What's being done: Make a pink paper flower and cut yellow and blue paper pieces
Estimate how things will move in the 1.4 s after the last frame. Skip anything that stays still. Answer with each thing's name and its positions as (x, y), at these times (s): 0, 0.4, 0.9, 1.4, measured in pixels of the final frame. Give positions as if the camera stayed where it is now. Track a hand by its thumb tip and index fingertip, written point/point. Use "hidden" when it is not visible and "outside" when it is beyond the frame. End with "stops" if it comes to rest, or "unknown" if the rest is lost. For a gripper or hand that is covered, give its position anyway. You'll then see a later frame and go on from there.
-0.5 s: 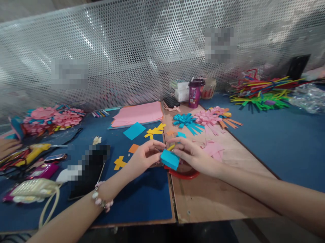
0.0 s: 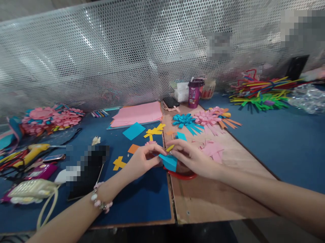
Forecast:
small blue paper square: (169, 162) (163, 157) (136, 131) (132, 127)
scissors with red and yellow handles: (169, 170) (169, 170) (170, 159) (184, 128)
left hand: (164, 158)/(165, 156) (159, 150)/(159, 150) (136, 133)/(134, 130) (130, 131)/(126, 130)
right hand: (173, 151)/(166, 147) (178, 170)/(171, 158) (176, 164)/(171, 152) (184, 136)/(187, 133)

